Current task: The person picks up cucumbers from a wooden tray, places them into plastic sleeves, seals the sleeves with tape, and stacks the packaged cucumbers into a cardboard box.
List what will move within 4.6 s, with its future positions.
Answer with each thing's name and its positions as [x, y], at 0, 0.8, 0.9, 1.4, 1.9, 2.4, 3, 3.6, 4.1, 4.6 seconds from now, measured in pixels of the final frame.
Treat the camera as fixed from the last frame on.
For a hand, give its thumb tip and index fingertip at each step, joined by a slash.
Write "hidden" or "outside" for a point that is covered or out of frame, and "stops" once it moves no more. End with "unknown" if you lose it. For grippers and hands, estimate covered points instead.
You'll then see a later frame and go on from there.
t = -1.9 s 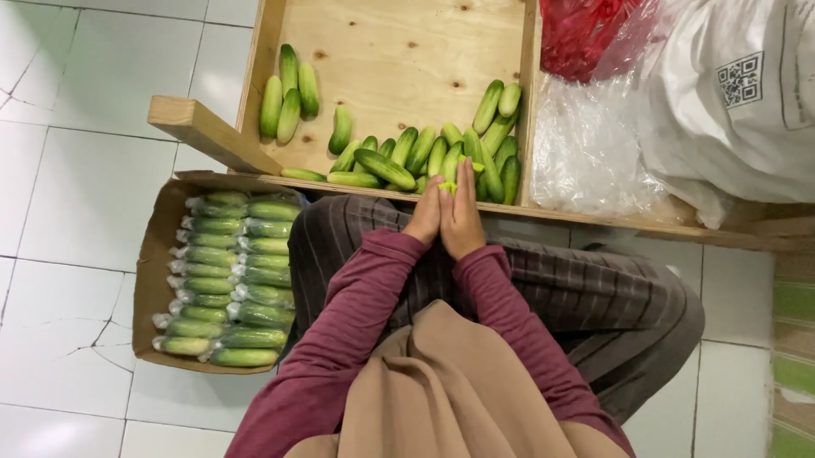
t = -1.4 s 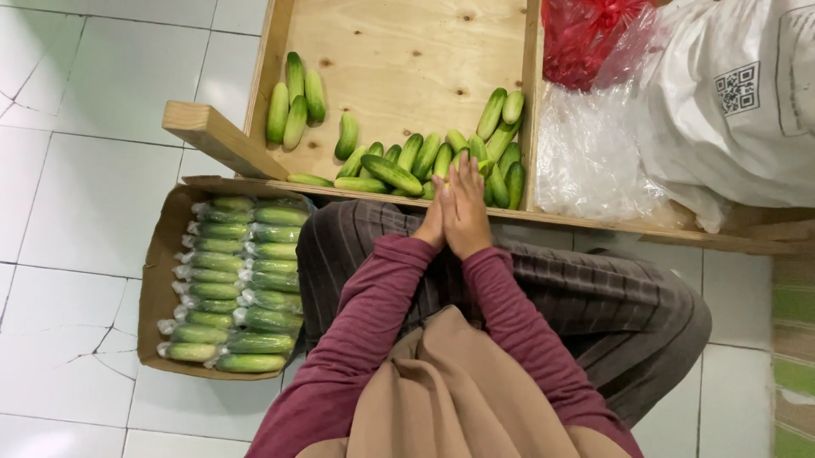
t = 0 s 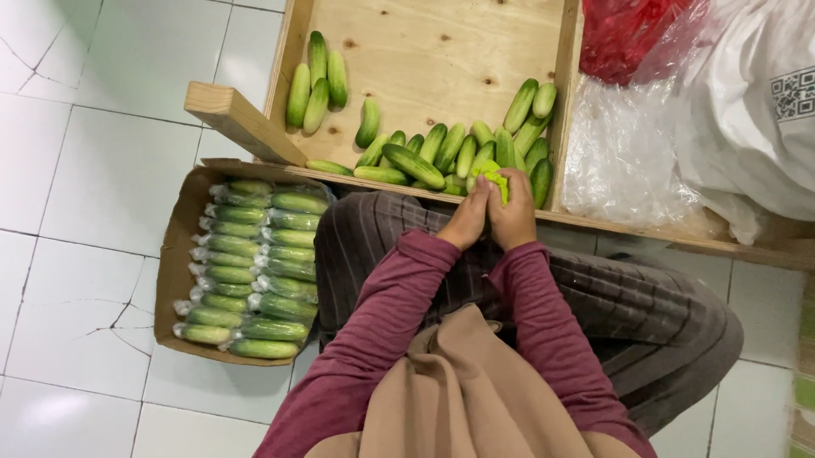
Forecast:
yellow-green cloth: [489, 178] [467, 203] [472, 200] [462, 224] [468, 239] [478, 232] [471, 249] [493, 226] [473, 183] [470, 201]
left hand: [487, 174]/[498, 180] [472, 170]/[477, 170] [468, 171]/[473, 172] [455, 167]/[459, 171] [473, 176]/[479, 182] [486, 184]/[493, 186] [477, 179]/[496, 183] [508, 192]/[515, 201] [455, 165]/[462, 160] [464, 172]/[474, 178]
right hand: [491, 183]/[496, 176] [464, 204]/[468, 210] [485, 191]/[482, 188] [475, 199]/[464, 183] [477, 179]/[479, 157] [492, 176]/[489, 160] [478, 193]/[473, 168] [527, 149]/[512, 177] [463, 201]/[479, 166] [469, 191]/[468, 170]

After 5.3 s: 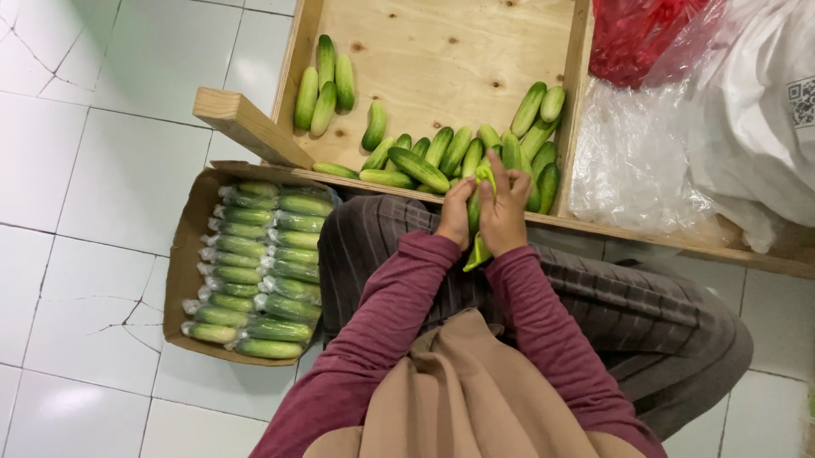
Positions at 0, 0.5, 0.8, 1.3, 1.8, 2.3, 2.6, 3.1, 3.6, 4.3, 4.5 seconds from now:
green cucumber: [474, 209] [475, 211] [483, 214] [477, 201] [477, 211] [469, 193] [472, 187] [489, 210] [481, 201] [469, 192] [483, 207]
yellow-green cloth: [484, 191] [483, 187] [496, 182] [479, 206] [484, 199] [474, 218] [474, 218] [507, 186] [489, 216] [482, 210] [495, 192]
left hand: [475, 178]/[480, 178] [478, 181]/[487, 179] [490, 176]/[501, 178] [464, 175]/[469, 180] [470, 180]/[474, 184] [457, 174]/[484, 185] [459, 168]/[468, 168] [491, 176]/[493, 177] [474, 171]/[477, 173] [458, 169]/[466, 164] [483, 171]/[485, 175]
right hand: [486, 182]/[490, 152] [484, 189]/[487, 161] [498, 183]/[510, 153] [483, 204]/[488, 179] [488, 200]/[490, 178] [468, 223]/[472, 205] [475, 220]/[482, 201] [511, 177]/[516, 161] [492, 205]/[496, 189] [482, 219]/[490, 196] [497, 197]/[505, 175]

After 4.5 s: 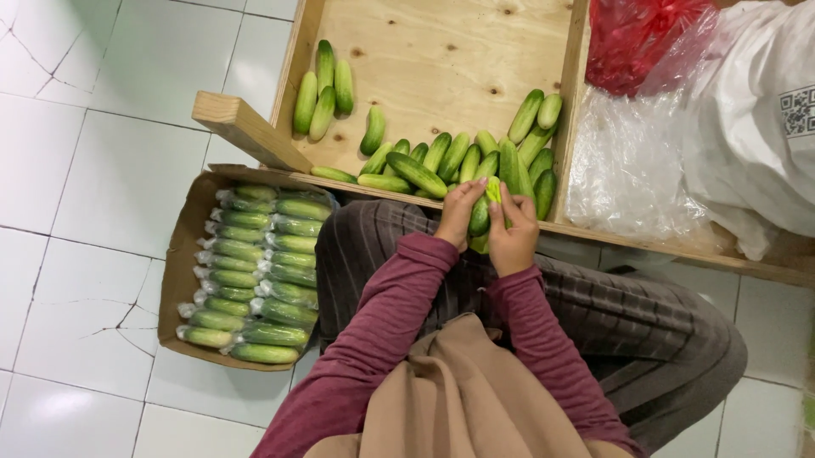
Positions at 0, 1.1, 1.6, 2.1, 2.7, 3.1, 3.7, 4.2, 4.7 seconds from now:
green cucumber: [481, 212] [485, 212] [465, 196] [478, 210] [482, 207] [481, 204] [488, 210] [484, 198] [480, 200]
yellow-green cloth: [493, 198] [501, 182] [470, 220] [488, 208] [494, 202] [496, 203] [504, 195] [491, 208] [482, 212]
left hand: [481, 177]/[483, 181] [488, 180]/[489, 178] [451, 176]/[453, 177] [476, 179]/[480, 182] [478, 177]/[484, 175] [473, 177]/[479, 176] [488, 179]/[489, 178] [483, 173]/[491, 167] [475, 178]/[483, 173]
right hand: [495, 203]/[504, 182] [504, 189]/[512, 170] [466, 230]/[472, 210] [498, 211]/[501, 189] [502, 208]/[507, 187] [501, 210]/[508, 189] [509, 202]/[517, 184] [496, 211]/[501, 191] [489, 214]/[494, 194]

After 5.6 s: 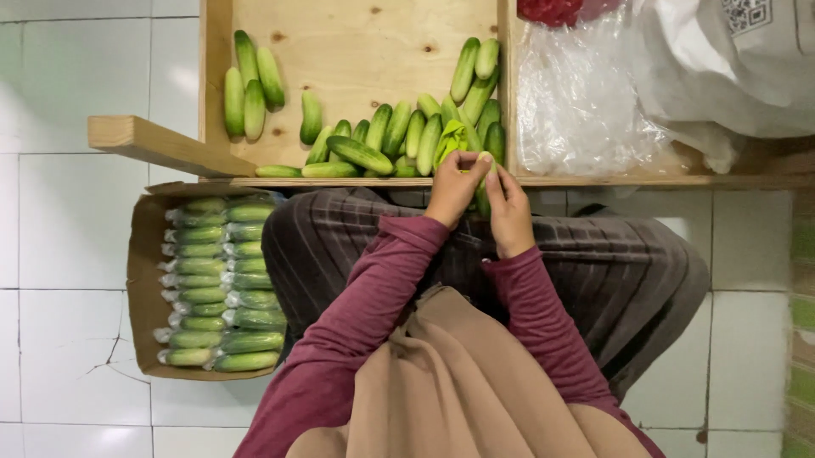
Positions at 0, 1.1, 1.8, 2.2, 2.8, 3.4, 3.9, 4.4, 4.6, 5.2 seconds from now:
green cucumber: [484, 182] [573, 203] [583, 200] [579, 192] [551, 153] [490, 167] [484, 194] [478, 201] [458, 193] [466, 172]
clear plastic sleeve: hidden hidden [593, 123] [513, 189] [471, 165] [419, 179] [432, 158] [435, 179] [436, 187] [441, 186]
left hand: [492, 158]/[482, 156] [589, 131]/[583, 129] [566, 144]/[583, 119] [482, 199]/[505, 173] [429, 191]/[444, 161] [423, 160]/[419, 154] [425, 165]/[407, 162] [432, 170]/[414, 167] [441, 177]/[426, 175] [447, 195]/[450, 181]
right hand: [492, 171]/[489, 161] [569, 200]/[577, 187] [585, 196]/[589, 185] [575, 175]/[573, 170] [514, 138]/[548, 131] [452, 166]/[472, 150] [477, 220]/[501, 169] [463, 211]/[475, 181] [446, 206]/[465, 169] [458, 171]/[491, 142]

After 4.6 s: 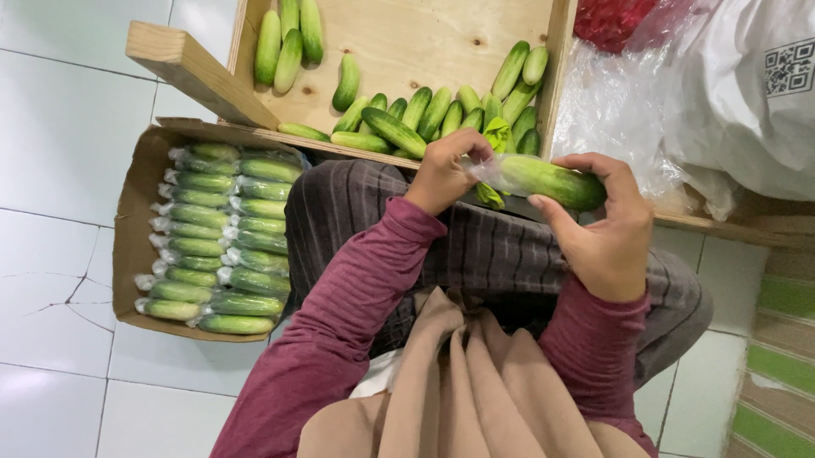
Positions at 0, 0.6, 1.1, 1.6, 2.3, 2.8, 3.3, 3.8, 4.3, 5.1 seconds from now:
green cucumber: [550, 182] [560, 163] [498, 154] [477, 158] [478, 154] [478, 153] [469, 152] [479, 160] [490, 171] [493, 182]
clear plastic sleeve: [499, 174] [516, 173] [512, 160] [498, 167] [509, 102] [508, 104] [480, 105] [519, 107] [532, 127] [540, 141]
left hand: [505, 165]/[492, 160] [510, 185]/[514, 172] [499, 177]/[507, 151] [500, 153]/[503, 143] [507, 156]/[490, 126] [507, 162]/[490, 129] [500, 144]/[486, 130] [514, 165]/[509, 153] [515, 178]/[510, 170] [516, 196]/[509, 189]
right hand: [531, 194]/[566, 159] [551, 160]/[596, 136] [489, 184]/[567, 106] [517, 146]/[508, 149] [489, 189]/[497, 170] [486, 184]/[488, 175] [501, 177]/[493, 182] [524, 161]/[519, 144] [527, 144]/[527, 140] [565, 78]/[575, 80]

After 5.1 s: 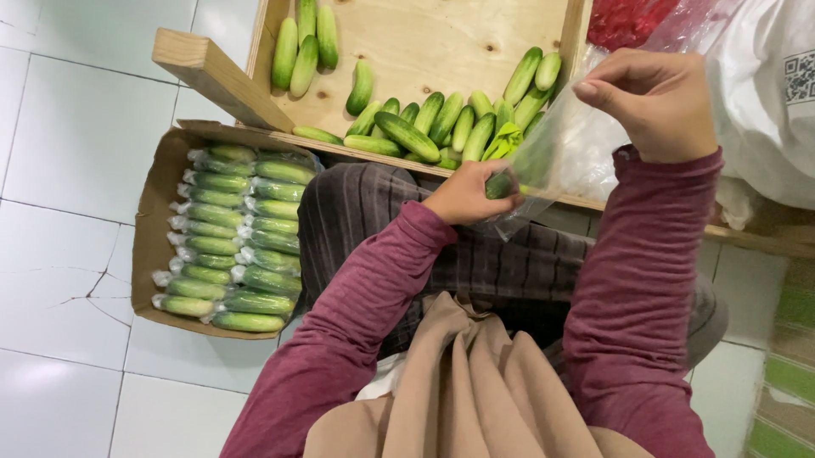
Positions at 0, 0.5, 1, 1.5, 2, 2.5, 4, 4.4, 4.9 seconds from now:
green cucumber: [500, 187] [481, 157] [474, 151] [475, 157] [478, 160] [475, 164] [473, 184] [478, 193] [486, 202]
clear plastic sleeve: [548, 146] [513, 107] [491, 108] [491, 107] [492, 108] [481, 104] [466, 114] [504, 115] [525, 136]
left hand: [523, 201]/[517, 194] [509, 158]/[501, 156] [504, 141]/[501, 137] [506, 147]/[500, 141] [496, 156]/[497, 134] [489, 137]/[487, 121] [493, 137]/[483, 106] [513, 164]/[494, 115] [528, 186]/[526, 136]
right hand: [573, 84]/[583, 87] [570, 110]/[567, 91] [520, 176]/[521, 170] [494, 171]/[506, 163] [499, 173]/[505, 173] [491, 182]/[496, 170] [483, 206]/[486, 185] [525, 156]/[527, 139] [539, 115]/[547, 118]

